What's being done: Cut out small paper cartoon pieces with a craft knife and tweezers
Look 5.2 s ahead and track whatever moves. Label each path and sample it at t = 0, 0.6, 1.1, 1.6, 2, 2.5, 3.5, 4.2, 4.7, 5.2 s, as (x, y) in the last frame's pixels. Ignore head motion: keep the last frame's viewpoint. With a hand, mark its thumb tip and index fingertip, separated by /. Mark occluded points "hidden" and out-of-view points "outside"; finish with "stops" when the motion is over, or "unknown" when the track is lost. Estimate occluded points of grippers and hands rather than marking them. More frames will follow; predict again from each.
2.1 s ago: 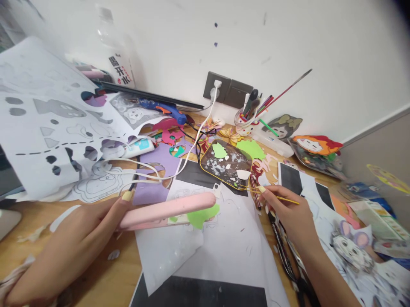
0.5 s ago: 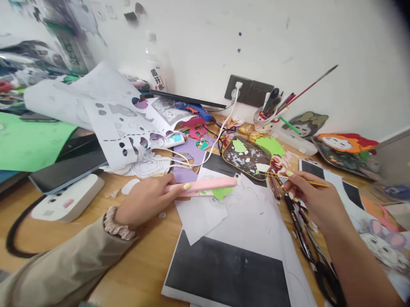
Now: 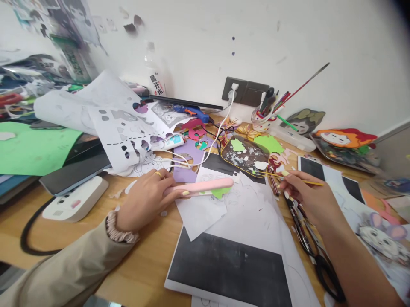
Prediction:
pink hair straightener: (199, 188) (200, 192) (193, 203) (193, 203) (193, 203) (193, 203) (193, 203) (193, 203) (193, 205) (195, 201)
yellow tweezers: (295, 179) (301, 180) (301, 180) (302, 180) (304, 180) (306, 181) (308, 179) (312, 180) (307, 181) (330, 186)
small green cutout: (220, 193) (223, 184) (225, 198) (225, 198) (225, 198) (225, 198) (225, 198) (225, 198) (223, 197) (223, 193)
left hand: (184, 191)/(173, 190) (181, 186)/(179, 177) (177, 180)/(179, 176) (247, 156)/(248, 157) (251, 160)/(251, 160) (257, 166)/(258, 167) (253, 161)/(251, 160) (250, 153)/(246, 153) (171, 210)/(181, 191) (172, 202)/(183, 188)
right hand: (284, 175)/(283, 177) (289, 175)/(287, 178) (290, 176)/(286, 180) (291, 175)/(287, 178) (295, 176)/(291, 178) (297, 176)/(292, 178) (299, 175)/(295, 178) (300, 175)/(295, 178) (294, 176)/(292, 178) (315, 179)/(304, 184)

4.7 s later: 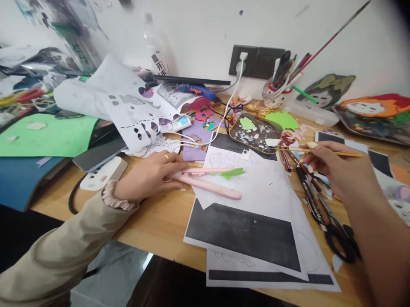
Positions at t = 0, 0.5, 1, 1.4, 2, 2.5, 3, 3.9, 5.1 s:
pink hair straightener: (204, 180) (205, 177) (206, 178) (207, 177) (209, 165) (208, 163) (208, 163) (204, 155) (212, 154)
yellow tweezers: (324, 152) (351, 152) (235, 243) (233, 240) (236, 248) (287, 223) (271, 190) (268, 184) (268, 195)
small green cutout: (233, 173) (233, 170) (232, 171) (233, 170) (230, 167) (230, 164) (230, 164) (227, 153) (232, 155)
white paper scrap with cartoon drawings: (210, 196) (210, 196) (210, 196) (210, 196) (210, 196) (210, 196) (210, 196) (209, 185) (202, 193)
left hand: (183, 184)/(192, 167) (184, 177)/(193, 165) (184, 178)/(193, 165) (184, 177)/(193, 165) (185, 170)/(187, 160) (184, 169)/(186, 163) (186, 171)/(188, 162) (184, 167)/(183, 159) (194, 164)/(193, 156)
right hand: (309, 147)/(307, 151) (334, 146)/(321, 153) (228, 242)/(222, 230) (226, 243)/(221, 231) (232, 253)/(223, 245) (281, 213)/(273, 202) (272, 180)/(267, 171) (271, 172)/(265, 167) (266, 183)/(261, 176)

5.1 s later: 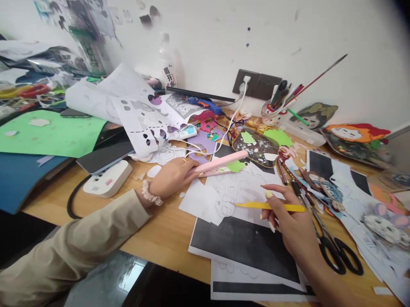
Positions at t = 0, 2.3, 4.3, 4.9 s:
yellow tweezers: (270, 206) (273, 254) (241, 264) (254, 255)
white paper scrap with cartoon drawings: (206, 202) (201, 210) (201, 210) (208, 209)
left hand: (201, 173)/(199, 165) (203, 188)/(206, 172) (201, 186)/(205, 172) (200, 178)/(204, 172)
right hand: (269, 195)/(264, 188) (274, 255)/(270, 247) (242, 281)/(242, 284) (257, 258)/(243, 250)

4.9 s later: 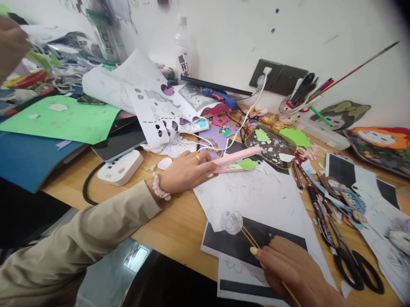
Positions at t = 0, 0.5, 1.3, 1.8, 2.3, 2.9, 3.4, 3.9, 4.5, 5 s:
yellow tweezers: (266, 259) (280, 266) (299, 254) (273, 277) (266, 274) (260, 271) (291, 265) (249, 256) (249, 241) (278, 246)
white paper scrap with cartoon drawings: (218, 207) (222, 208) (219, 218) (221, 219) (225, 216) (229, 212) (227, 212) (225, 212) (225, 211) (230, 211)
left hand: (211, 174)/(214, 168) (213, 184)/(216, 169) (212, 197)/(217, 171) (210, 196)/(216, 171) (210, 197)/(216, 171) (217, 212)/(216, 170) (219, 213)/(217, 170) (218, 212)/(217, 171) (218, 212)/(218, 171) (212, 179)/(213, 169)
right hand: (268, 262)/(255, 254) (276, 256)/(264, 249) (292, 245)/(289, 229) (291, 283)/(273, 273) unknown

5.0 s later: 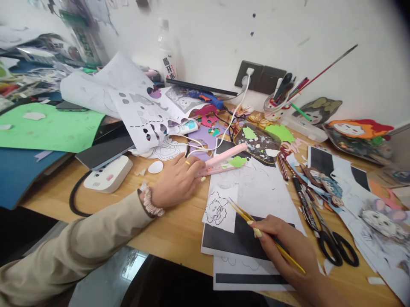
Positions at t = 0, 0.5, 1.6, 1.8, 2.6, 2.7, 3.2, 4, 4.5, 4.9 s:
yellow tweezers: (265, 235) (250, 243) (253, 182) (254, 183) stops
white paper scrap with cartoon drawings: (221, 208) (217, 211) (215, 210) (216, 210) (199, 204) stops
smartphone: (106, 150) (106, 150) (106, 150) (106, 150) (115, 135) (115, 135) (116, 135) (105, 139) (108, 142) (113, 140)
left hand: (203, 179)/(204, 169) (210, 198)/(207, 165) (212, 200)/(210, 167) (211, 200)/(209, 166) (124, 142)/(122, 136) (127, 141)/(124, 136) (137, 143)/(121, 129) (128, 144)/(102, 123) (128, 145)/(107, 130) (132, 143)/(120, 127)
right hand: (262, 236)/(253, 230) (245, 241)/(238, 242) (251, 184)/(247, 182) stops

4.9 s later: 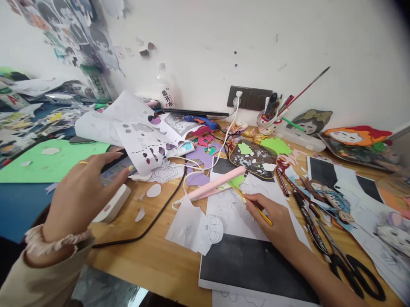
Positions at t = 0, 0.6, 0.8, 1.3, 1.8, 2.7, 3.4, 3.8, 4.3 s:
smartphone: (112, 171) (106, 180) (102, 182) (105, 176) (108, 172) (103, 168) (129, 170) (139, 173) (139, 174)
left hand: (130, 171)/(120, 157) (70, 214)/(76, 196) (83, 197)/(94, 186) (102, 183)/(97, 172) (120, 177)/(110, 163) (121, 166)/(94, 154) (142, 172)/(117, 155) (151, 175)/(136, 154) (153, 175)/(155, 156)

